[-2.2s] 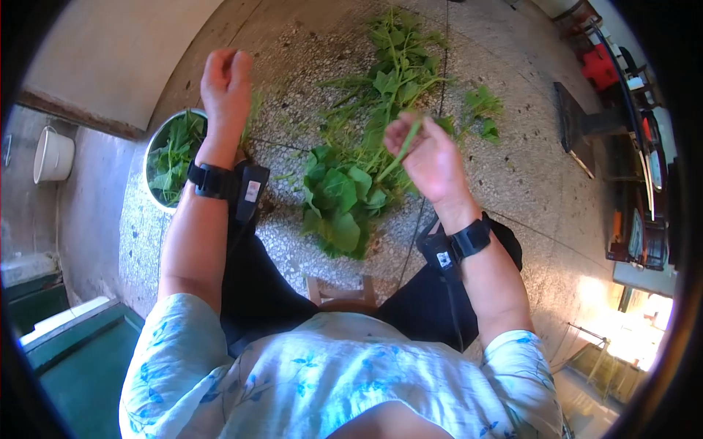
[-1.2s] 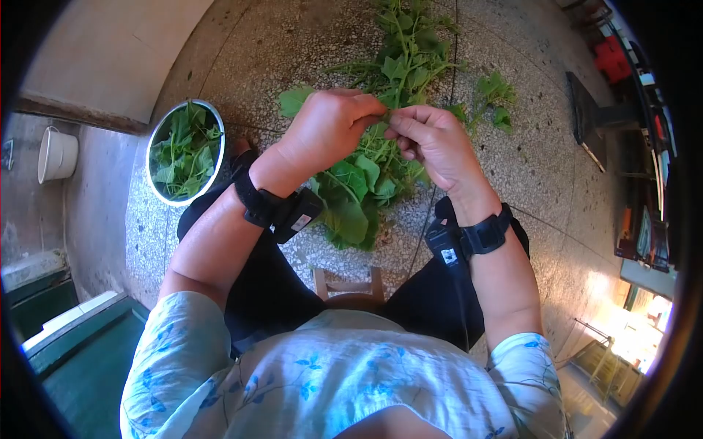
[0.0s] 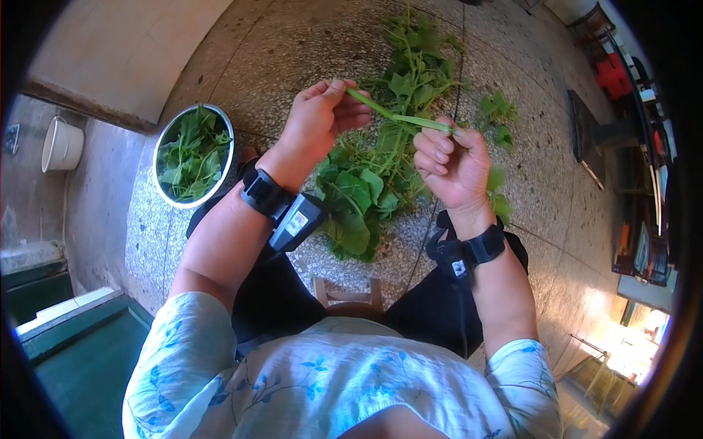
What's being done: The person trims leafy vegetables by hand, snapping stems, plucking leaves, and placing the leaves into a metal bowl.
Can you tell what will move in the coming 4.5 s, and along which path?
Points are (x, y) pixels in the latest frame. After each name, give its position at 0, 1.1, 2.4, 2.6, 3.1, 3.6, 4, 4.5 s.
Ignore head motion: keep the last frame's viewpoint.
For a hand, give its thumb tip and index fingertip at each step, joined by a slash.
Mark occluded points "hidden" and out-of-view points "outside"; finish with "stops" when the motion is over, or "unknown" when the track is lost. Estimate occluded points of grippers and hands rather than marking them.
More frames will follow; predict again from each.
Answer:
leafy green vegetable stem: (387, 113) (400, 139) (409, 121) (406, 117) (385, 110) (384, 115) (365, 107) (292, 91)
left hand: (339, 81)/(356, 86) (387, 142)/(393, 133) (409, 124)/(411, 123) (396, 104)/(406, 107) (351, 85)/(369, 89) (306, 66)/(321, 67) (257, 58)/(273, 59) (214, 69)/(223, 68)
right hand: (459, 129)/(454, 127) (408, 145)/(405, 145) (425, 125)/(418, 125) (429, 123)/(423, 122) (440, 122)/(433, 121) (467, 128)/(467, 140) (491, 143)/(488, 155) (532, 160)/(527, 165)

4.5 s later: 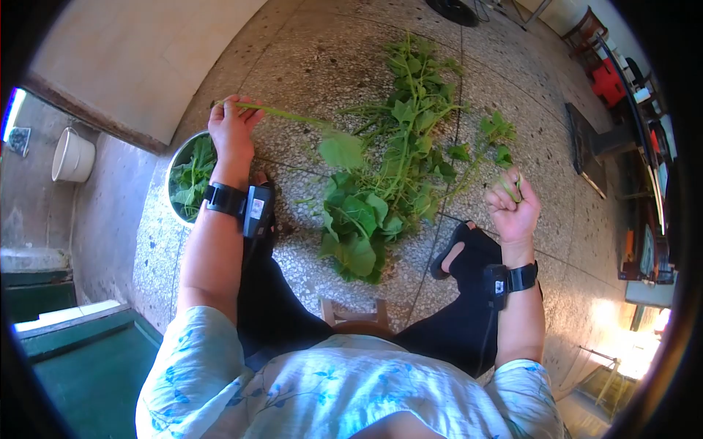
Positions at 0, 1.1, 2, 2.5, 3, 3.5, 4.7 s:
leafy green vegetable stem: (302, 120) (384, 155) (389, 170) (381, 170) (390, 174) (384, 170) (391, 174)
left hand: (230, 97)/(239, 96) (378, 132)/(384, 137) (388, 161)/(386, 162) (383, 150)/(383, 150) (371, 152)/(382, 144) (380, 145)/(387, 142) (385, 159)/(392, 151)
right hand: (524, 174)/(520, 180) (390, 175)/(389, 178) (392, 171)/(397, 173) (410, 153)/(413, 159) (400, 155)/(397, 159) (407, 157)/(404, 159) (393, 165)/(395, 164)

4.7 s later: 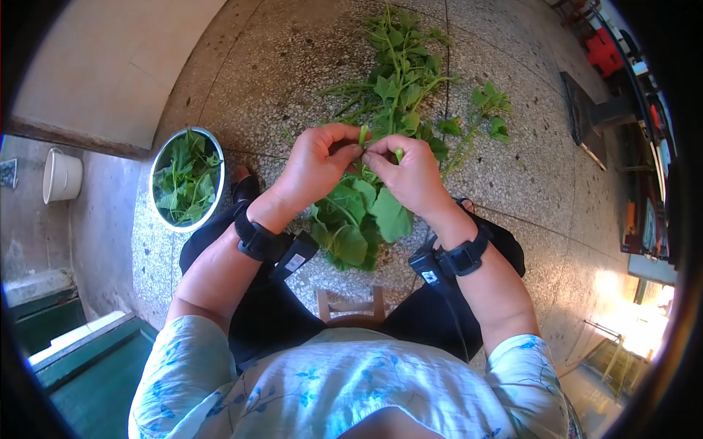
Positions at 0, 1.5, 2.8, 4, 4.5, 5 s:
leafy green vegetable stem: (367, 167) (356, 168) (353, 173) (363, 174) stops
right hand: (368, 157)/(371, 155) (371, 159)/(370, 161) (393, 154)/(392, 155) (377, 153)/(379, 158) (387, 149)/(386, 150) (398, 145)/(394, 143)

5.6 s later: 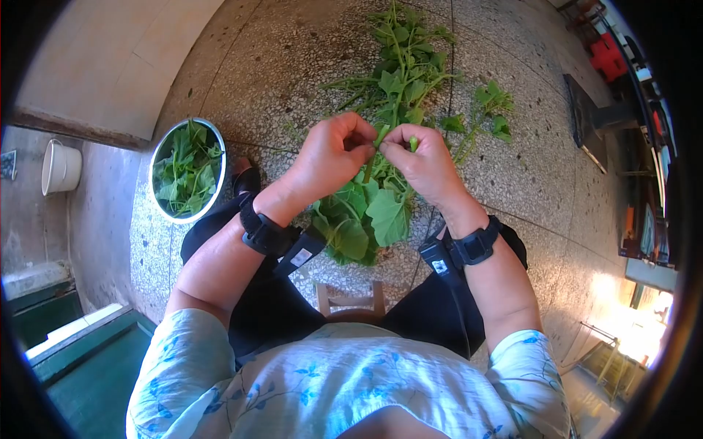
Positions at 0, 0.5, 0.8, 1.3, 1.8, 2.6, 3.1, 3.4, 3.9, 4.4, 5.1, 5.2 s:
leafy green vegetable stem: (372, 165) (375, 165) (379, 168) (370, 168) (372, 162) (368, 160) (375, 163) (373, 165) (306, 149) (377, 165) (405, 133) (404, 136)
left hand: (372, 149)/(372, 141) (373, 145)/(375, 136) (371, 153)/(371, 146) (364, 136)/(373, 129) (373, 141)/(363, 141) (365, 131)/(360, 126) (368, 141)/(362, 136) (368, 150)/(365, 141) (283, 119)/(279, 108) (371, 172)/(372, 157) (383, 140)/(400, 128) (379, 146)/(400, 134)
right hand: (382, 146)/(385, 151) (388, 141)/(387, 148) (384, 149)/(386, 153) (399, 140)/(397, 142) (380, 151)/(379, 150) (377, 147)/(380, 154) (375, 154)/(378, 153) (377, 158)/(380, 158) (379, 135)/(379, 134) (405, 111)/(364, 128) (426, 137)/(416, 139) (426, 140)/(417, 143)

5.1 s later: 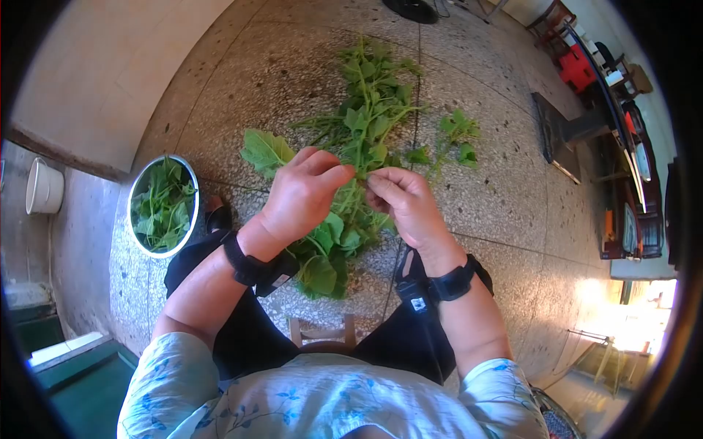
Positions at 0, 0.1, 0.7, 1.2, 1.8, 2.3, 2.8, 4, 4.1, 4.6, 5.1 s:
leafy green vegetable stem: (354, 176) (352, 179) (348, 180) (344, 175) (340, 165) (340, 165) (328, 162) (284, 146) (276, 147) (208, 132) (267, 159)
left hand: (333, 183)/(348, 172) (330, 189)/(348, 177) (343, 187)/(341, 181) (333, 165)/(332, 168) (299, 142)/(304, 149) (333, 164)/(338, 162) (295, 140)/(307, 143) unknown
right hand: (373, 178)/(365, 180) (373, 180)/(366, 184) (360, 181)/(356, 187) (359, 178)/(355, 180) (381, 171)/(377, 166) (380, 171)/(375, 173) (389, 169)/(387, 176) (424, 174)/(422, 183) (428, 175)/(426, 184) (415, 187)/(415, 194) (336, 204)/(323, 200)

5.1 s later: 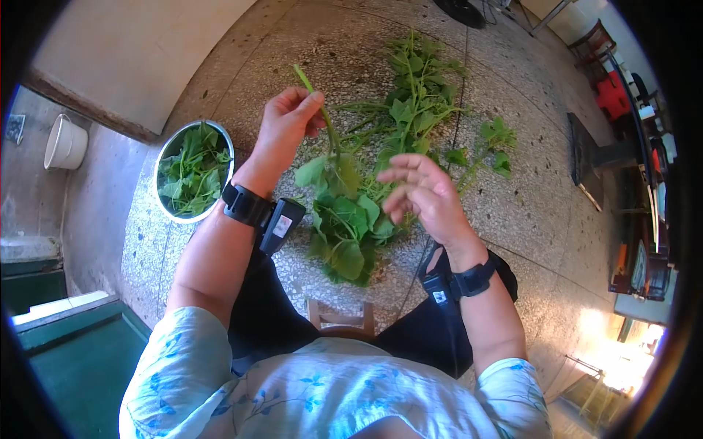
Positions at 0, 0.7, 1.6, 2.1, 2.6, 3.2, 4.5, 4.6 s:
leafy green vegetable stem: (330, 134) (380, 147) (384, 149) (378, 146) (376, 163) (383, 179) (371, 164) (381, 161)
left hand: (317, 94)/(317, 104) (365, 152)/(378, 141) (371, 128)/(380, 137) (348, 117)/(364, 127) (368, 125)/(374, 134) (389, 154)/(386, 160) (364, 141)/(370, 145) (374, 151)/(374, 156)
right hand: (397, 188)/(383, 183) (401, 156)/(397, 162) (403, 155)/(397, 155) (423, 149)/(419, 144) (385, 163)/(382, 165) (389, 163)/(386, 170) (404, 162)/(406, 159) (400, 159)/(403, 153)

